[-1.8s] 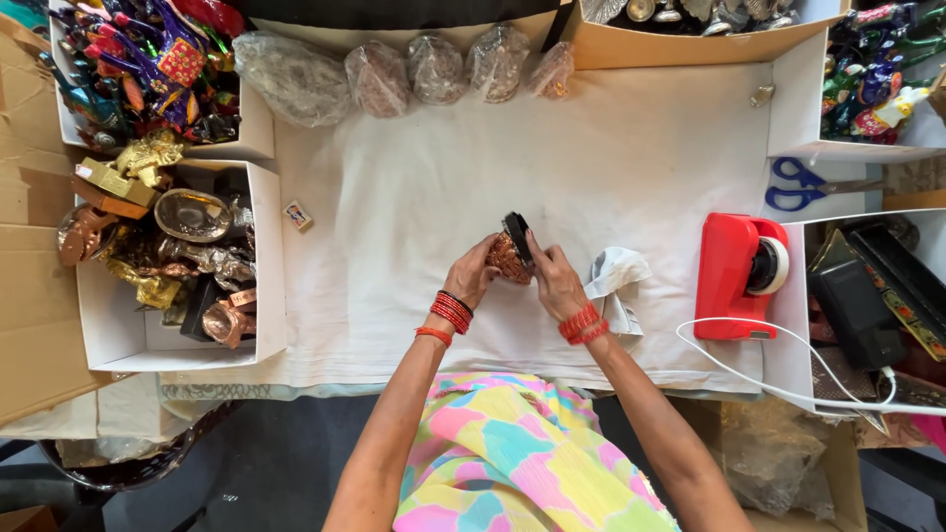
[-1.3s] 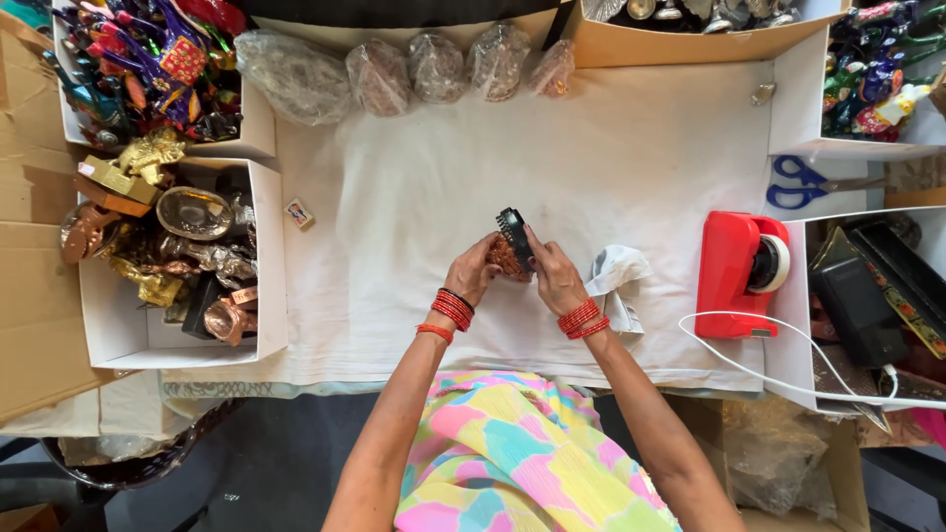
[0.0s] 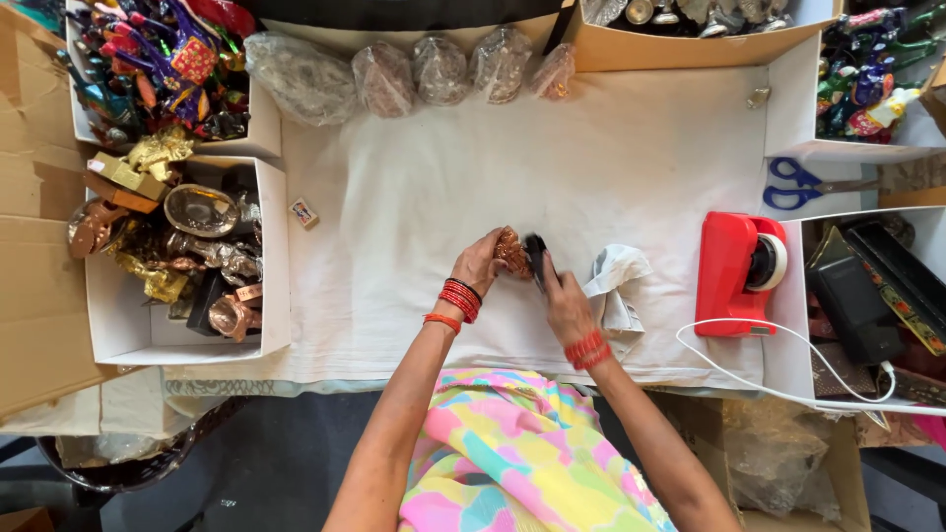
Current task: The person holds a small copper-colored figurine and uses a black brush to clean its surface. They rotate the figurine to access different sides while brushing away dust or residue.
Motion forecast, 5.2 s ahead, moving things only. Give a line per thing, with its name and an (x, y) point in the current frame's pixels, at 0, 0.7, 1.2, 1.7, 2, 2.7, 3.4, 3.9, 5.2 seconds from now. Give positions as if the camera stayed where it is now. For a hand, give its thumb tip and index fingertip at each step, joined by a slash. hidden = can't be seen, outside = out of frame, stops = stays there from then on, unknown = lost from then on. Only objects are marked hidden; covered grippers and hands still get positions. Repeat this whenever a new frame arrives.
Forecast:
small copper figurine: (511, 253) (516, 265) (500, 272) (500, 261) (509, 250) stops
black cleaning brush: (537, 259) (542, 279) (525, 278) (506, 239) (513, 259) (504, 241) (496, 221) (513, 246) (543, 223)
left hand: (488, 254)/(501, 225) (496, 267)/(507, 252) (493, 303)/(493, 270) (506, 285)/(499, 263) (507, 285)/(502, 255) (506, 283)/(504, 265) (502, 271)/(500, 241) (502, 277)/(503, 248) (502, 275)/(500, 262)
right hand: (554, 291)/(547, 253) (561, 307)/(555, 271) (534, 307)/(537, 272) (519, 267)/(520, 229) (525, 289)/(526, 252) (525, 273)/(517, 234) (503, 252)/(510, 215) (520, 276)/(525, 243) (542, 251)/(555, 217)

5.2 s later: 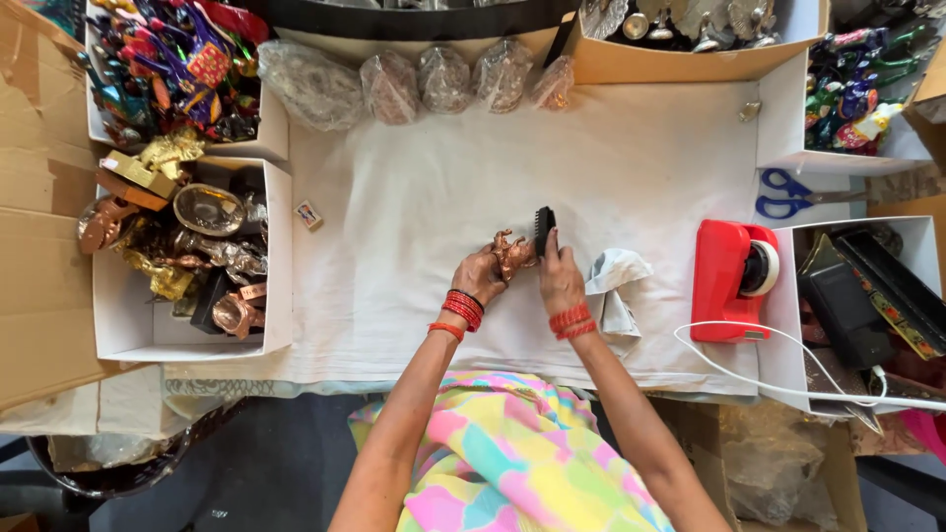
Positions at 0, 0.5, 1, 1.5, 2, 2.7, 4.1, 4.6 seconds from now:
small copper figurine: (513, 253) (509, 247) (513, 255) (503, 270) (498, 269) (500, 268) (508, 290) (512, 285)
black cleaning brush: (544, 232) (535, 250) (532, 277) (519, 278) (508, 232) (518, 262) (526, 275) (531, 281)
left hand: (503, 282)/(501, 269) (508, 266)/(496, 250) (497, 279)/(502, 248) (494, 248)/(510, 238) (490, 244)/(494, 245) (494, 245)/(500, 242) (489, 287)/(495, 273) (497, 289)/(506, 273)
right hand: (543, 259)/(555, 226) (535, 281)/(546, 245) (537, 309)/(544, 269) (525, 310)/(534, 272) (518, 259)/(521, 222) (524, 291)/(528, 257) (528, 306)/(540, 269) (532, 303)/(535, 274)

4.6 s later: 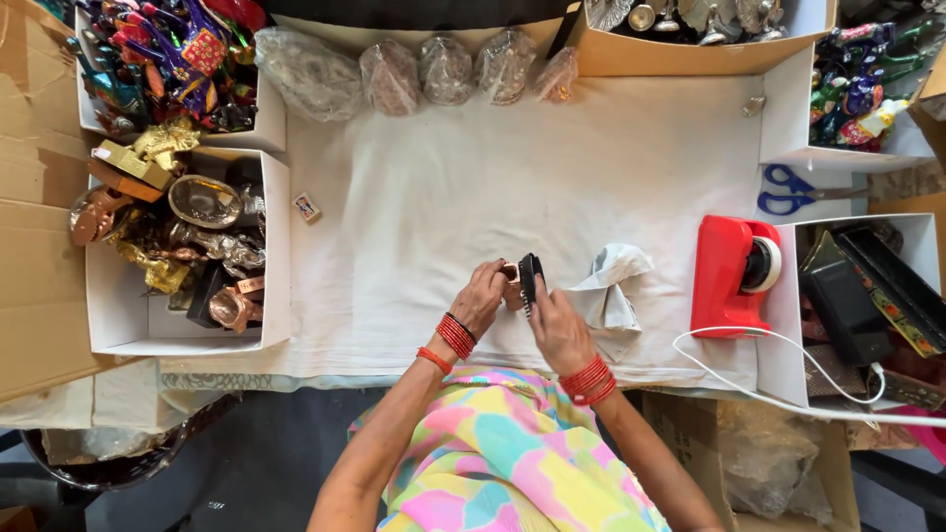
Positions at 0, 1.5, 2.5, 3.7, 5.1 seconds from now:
small copper figurine: (511, 284) (509, 277) (506, 272) (511, 276) (488, 246)
black cleaning brush: (531, 281) (531, 278) (521, 243) (536, 237) (539, 243)
left hand: (496, 288)/(506, 272) (494, 276)/(497, 251) (499, 280)/(497, 260) (492, 274)/(493, 252) (478, 253)/(491, 236)
right hand: (532, 303)/(535, 273) (531, 290)/(541, 269) (525, 266)/(534, 237) (541, 251)/(549, 225) (541, 260)/(539, 254)

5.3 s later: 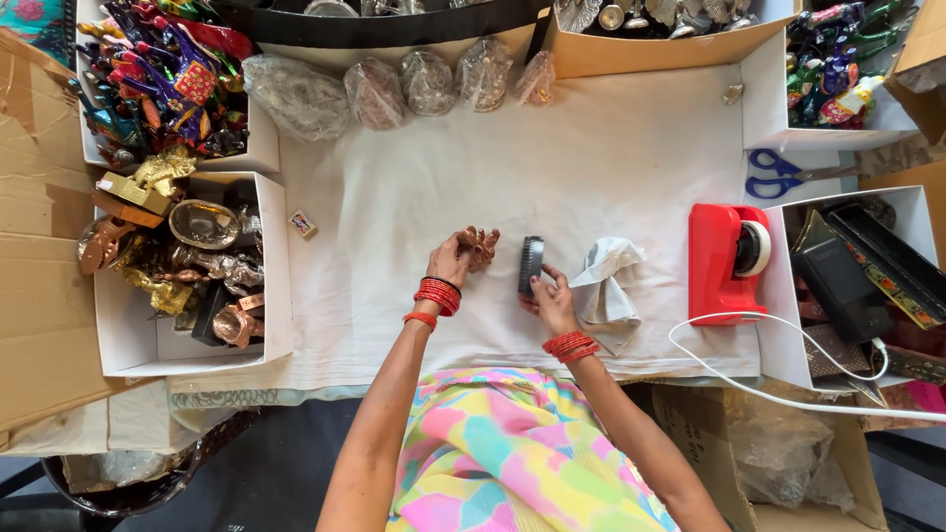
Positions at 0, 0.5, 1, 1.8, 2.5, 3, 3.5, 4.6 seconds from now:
small copper figurine: (477, 247) (472, 260) (468, 261) (467, 263) (472, 275) (474, 280) (477, 262) (472, 247)
black cleaning brush: (531, 267) (502, 238) (494, 245) (487, 233) (529, 235) (557, 266) (508, 268) (488, 240)
left hand: (468, 249)/(468, 236) (471, 254)/(470, 253) (462, 257)/(463, 254) (460, 255)/(460, 251) (463, 272)/(464, 259) (463, 277)/(463, 264) (473, 260)/(468, 251) (475, 263)/(450, 216)
right hand: (536, 279)/(543, 268) (509, 250)/(523, 225) (499, 267)/(507, 233) (496, 246)/(501, 221) (534, 249)/(537, 230) (567, 280)/(568, 263) (518, 295)/(523, 264) (497, 268)/(498, 237)

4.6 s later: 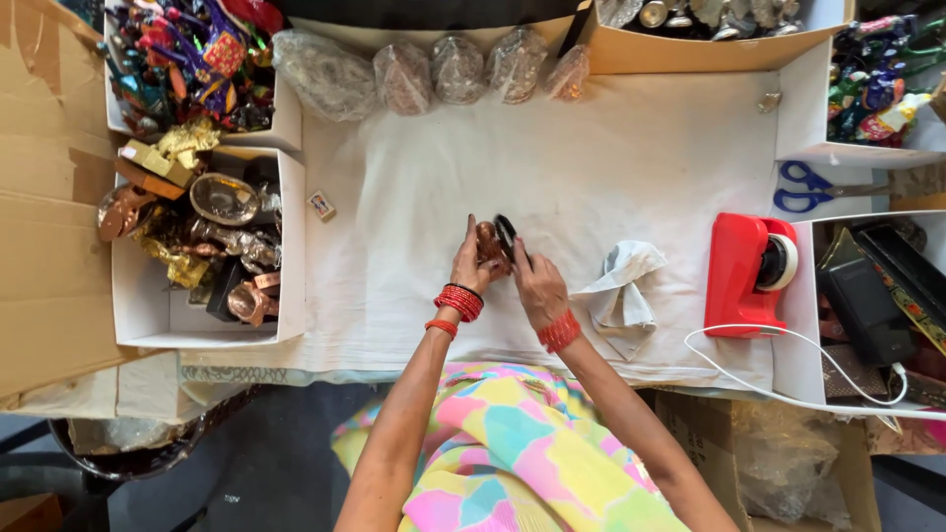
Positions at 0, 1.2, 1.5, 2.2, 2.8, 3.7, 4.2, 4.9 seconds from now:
small copper figurine: (489, 245) (492, 243) (495, 246) (493, 250) (497, 253) (497, 267) (506, 279) (505, 281)
black cleaning brush: (507, 239) (511, 239) (514, 242) (513, 241) (522, 245) (525, 236) (585, 275) (562, 272)
left hand: (491, 262)/(469, 213) (484, 252)/(476, 210) (490, 253)/(477, 217) (488, 260)/(463, 217) (483, 264)/(479, 239) (495, 275)/(480, 246) (494, 289)/(482, 252) (494, 286)/(484, 248)
right hand: (514, 268)/(517, 237) (530, 267)/(522, 234) (523, 270)/(523, 239) (526, 271)/(525, 237) (538, 273)/(532, 242) (524, 266)/(535, 232) (585, 292)/(599, 270) (577, 293)/(571, 270)

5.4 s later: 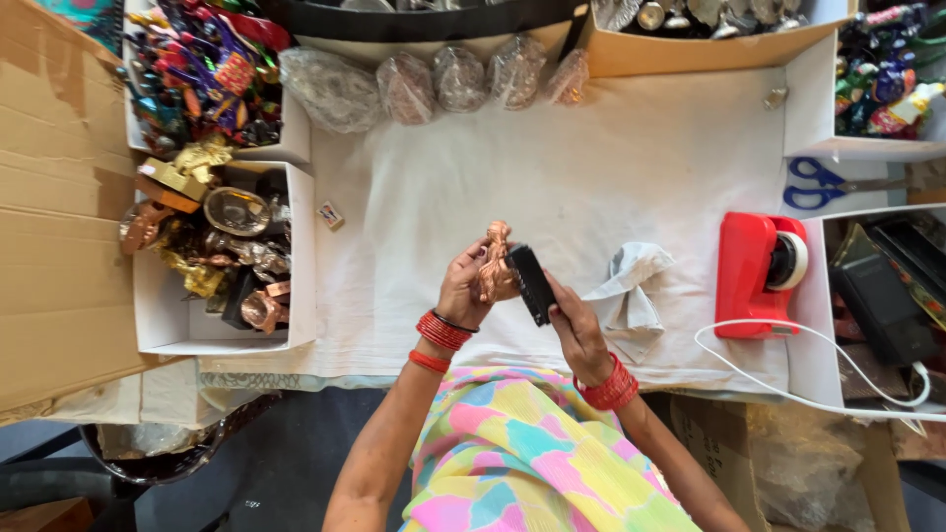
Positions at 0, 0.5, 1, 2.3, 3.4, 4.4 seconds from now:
small copper figurine: (495, 265) (495, 257) (500, 273) (495, 259) (503, 264) (520, 260)
black cleaning brush: (531, 284) (518, 277) (515, 269) (525, 300) (519, 298) (512, 287)
left hand: (485, 249)/(503, 230) (486, 235)/(517, 218) (499, 246)/(528, 232) (488, 235)/(529, 229) (504, 242)/(543, 241) (516, 240)/(538, 244)
right hand: (552, 307)/(547, 271) (543, 303)/(538, 263) (541, 295)/(536, 259) (545, 331)/(543, 294) (541, 327)/(541, 288) (544, 302)/(521, 279)

